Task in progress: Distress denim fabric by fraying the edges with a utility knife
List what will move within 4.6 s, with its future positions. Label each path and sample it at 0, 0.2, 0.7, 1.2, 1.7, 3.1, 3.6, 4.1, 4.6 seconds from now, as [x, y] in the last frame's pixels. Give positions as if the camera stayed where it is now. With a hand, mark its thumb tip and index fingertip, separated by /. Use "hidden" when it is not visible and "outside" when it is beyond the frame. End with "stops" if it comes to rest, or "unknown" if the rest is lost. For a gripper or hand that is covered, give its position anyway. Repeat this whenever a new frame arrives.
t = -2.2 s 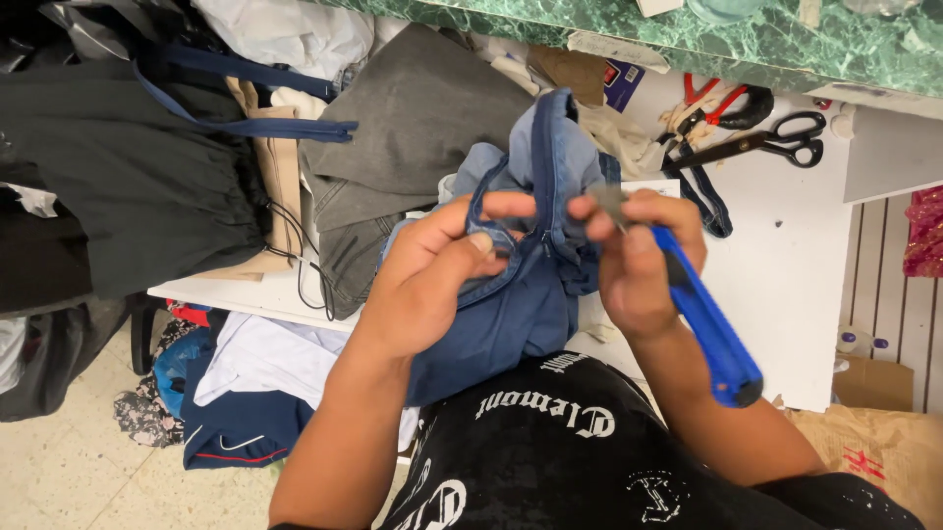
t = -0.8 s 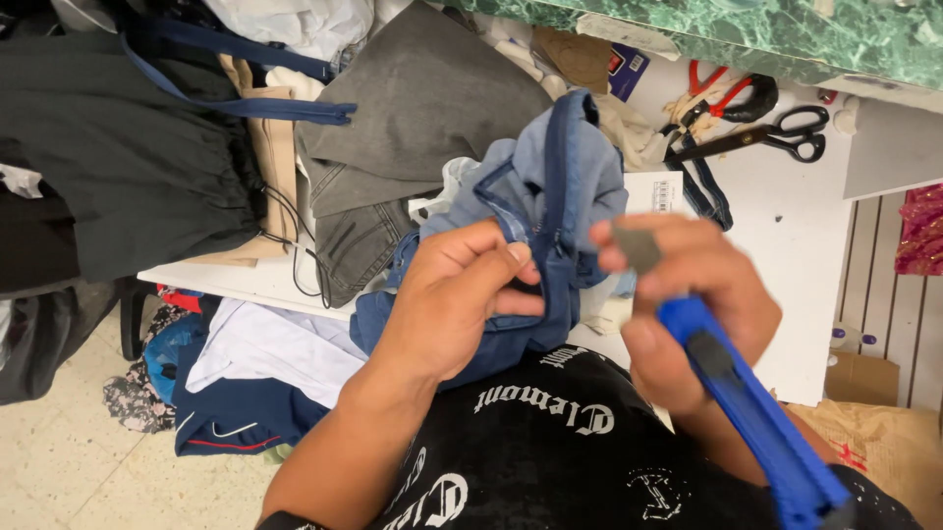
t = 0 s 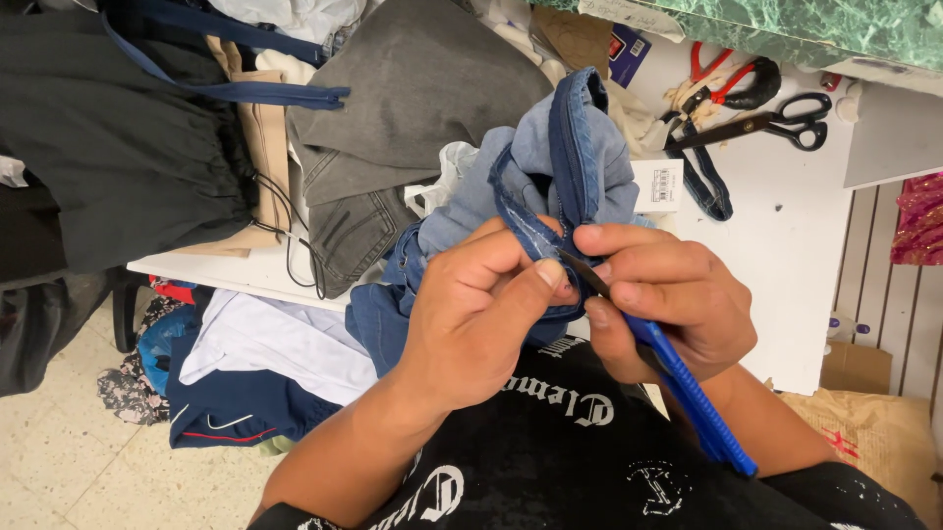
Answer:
blue utility knife: [672, 368] [671, 366] [690, 360] [689, 373] [717, 359] [720, 360] [734, 328] [640, 300] [638, 287]
blue denim garment: [508, 228] [508, 227] [510, 223] [509, 225] [513, 220] [523, 213] [517, 212] [503, 224] [492, 227]
left hand: [551, 267]/[569, 292] [548, 265]/[571, 290] [556, 272]/[580, 288] [554, 280]/[577, 281] [556, 282]/[589, 263] [550, 281]/[590, 257] [527, 265]/[571, 235] [477, 257]/[463, 246] [500, 295]/[494, 273]
right hand: [601, 303]/[627, 290] [605, 307]/[627, 300] [619, 310]/[647, 295] [617, 320]/[634, 310] [641, 319]/[665, 306] [630, 302]/[645, 295] [615, 284]/[620, 273] [525, 255]/[530, 248] [519, 270]/[521, 262]

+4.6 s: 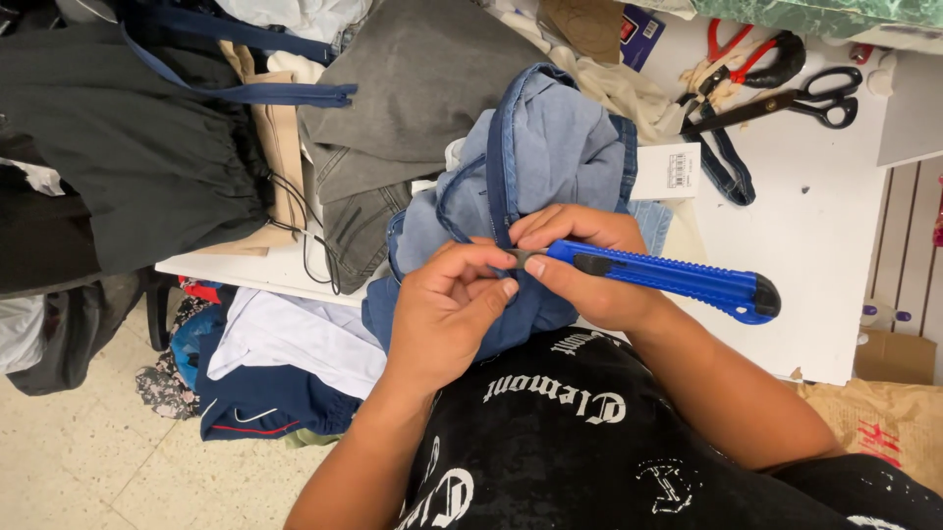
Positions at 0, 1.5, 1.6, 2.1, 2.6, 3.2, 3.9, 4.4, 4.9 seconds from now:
blue utility knife: [651, 274] [681, 302] [684, 326] [674, 291] [604, 314] [662, 306] [656, 319] [685, 327] [739, 395]
blue denim garment: [501, 218] [505, 211] [505, 210] [505, 217] [497, 221] [505, 223] [505, 219] [506, 216] [537, 221]
left hand: [512, 286]/[505, 264] [530, 284]/[539, 218] [530, 290]/[539, 215] [507, 268]/[481, 246] [509, 268]/[489, 263] [524, 275]/[506, 298] [502, 267]/[504, 302] [493, 281]/[498, 301] [599, 277]/[609, 301]
right hand: [529, 261]/[531, 252] [568, 261]/[575, 256] [570, 272]/[579, 266] [568, 263]/[571, 252] [516, 254]/[546, 242] [530, 253]/[568, 240] [522, 256]/[566, 249] [545, 258]/[579, 242] [655, 332]/[697, 304]

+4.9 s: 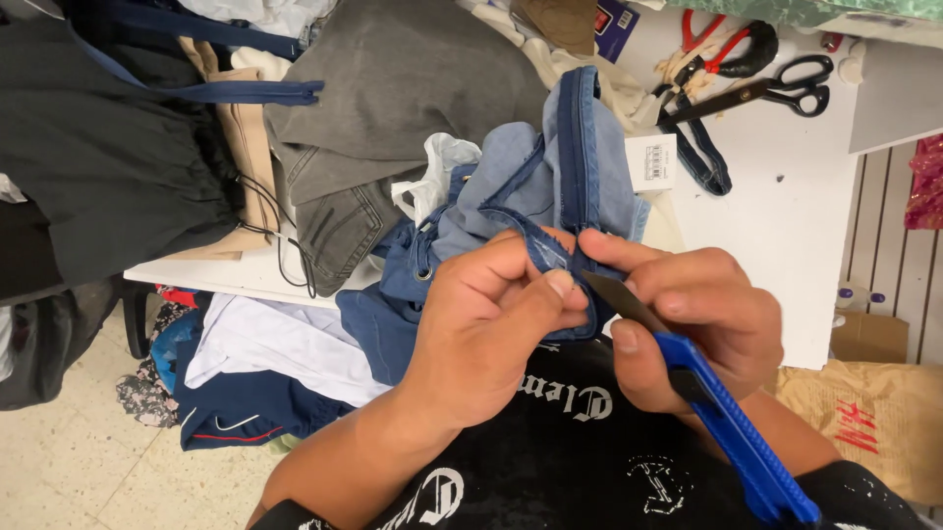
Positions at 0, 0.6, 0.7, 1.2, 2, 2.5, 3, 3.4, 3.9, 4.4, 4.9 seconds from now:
blue utility knife: [707, 397] [700, 395] [713, 398] [718, 396] [730, 383] [718, 344] [656, 372] [664, 371] [660, 377] [890, 268] outside
blue denim garment: [504, 224] [506, 225] [508, 224] [508, 226] [508, 221] [509, 215] [524, 222] [535, 229] [543, 225] [533, 215] [505, 209]
left hand: [568, 280]/[579, 304] [567, 291]/[582, 314] [564, 293]/[578, 316] [556, 300]/[571, 326] [526, 319]/[543, 351] [522, 283]/[525, 318] [468, 276]/[495, 264] [515, 278]/[543, 273] [525, 276]/[517, 303] [507, 266]/[511, 279] [541, 253]/[516, 260]
right hand: [626, 334]/[665, 306] [624, 324]/[646, 324] [638, 335]/[658, 330] [635, 342]/[664, 330] [643, 329]/[661, 315] [627, 305]/[626, 279] [568, 286]/[579, 281] [556, 294]/[606, 278] [557, 322]/[596, 298] [774, 179]/[802, 178] outside

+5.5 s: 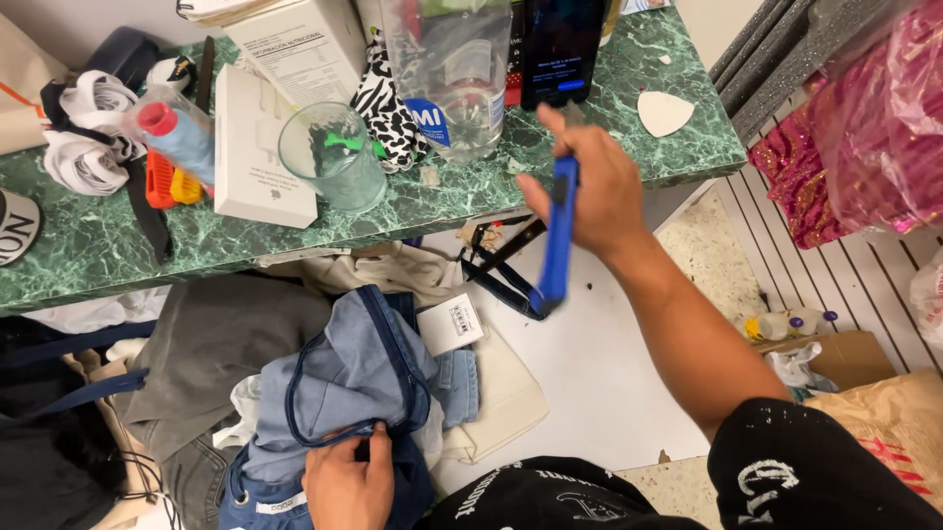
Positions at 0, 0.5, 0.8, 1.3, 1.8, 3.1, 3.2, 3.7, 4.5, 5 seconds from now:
blue utility knife: [560, 218] [534, 475] [527, 458] [511, 490] [487, 497] [544, 529] [544, 522] [543, 515] [554, 529] [545, 522]
blue denim garment: [342, 412] [367, 447] [347, 467] [318, 487] [350, 440] [337, 458] [328, 464] stops
left hand: [379, 431]/[374, 447] [407, 448]/[420, 446] [411, 445]/[424, 433] [400, 479]/[414, 518] [404, 469]/[417, 468] [431, 407]/[435, 422] [428, 411]/[431, 423] [398, 460]/[412, 460] [385, 487]/[400, 504] [385, 493]/[402, 507]
right hand: [520, 178]/[558, 163] [436, 457]/[455, 424] [430, 435]/[454, 407] [415, 469]/[440, 428] [405, 474]/[426, 444] [468, 473]/[463, 453] [474, 464]/[475, 439] [484, 465]/[478, 452] [494, 478]/[497, 471] [485, 479]/[485, 473]

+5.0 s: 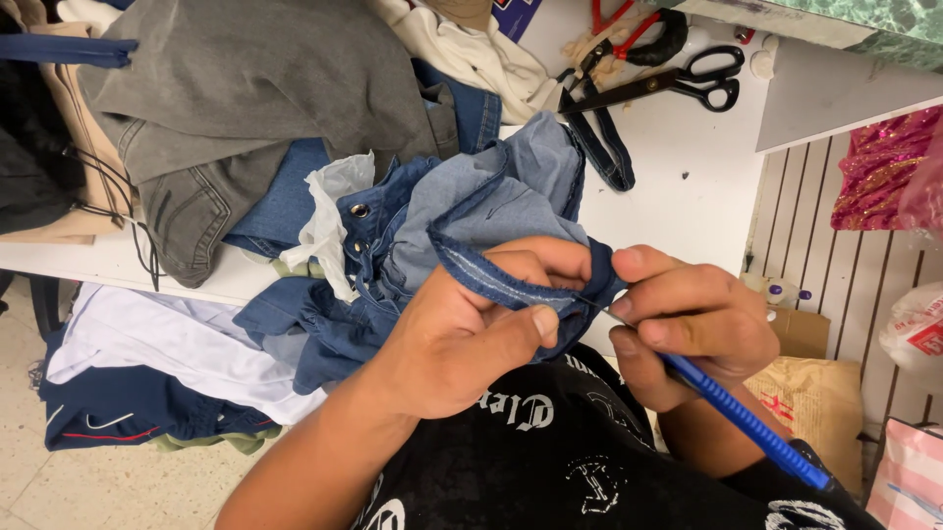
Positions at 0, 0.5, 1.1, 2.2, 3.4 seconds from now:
blue utility knife: [725, 403] [726, 338] [697, 318] [597, 315] [671, 393]
blue denim garment: [439, 253] [432, 256] [429, 249] [375, 282] [416, 269]
left hand: [557, 313]/[558, 336] [549, 278]/[573, 262] [457, 289]/[495, 298] [470, 356]/[465, 322] [544, 283]/[537, 292]
right hand: [629, 336]/[653, 330] [650, 267]/[651, 242] [569, 269]/[625, 242] [494, 244]/[542, 233] [594, 320]/[617, 299]

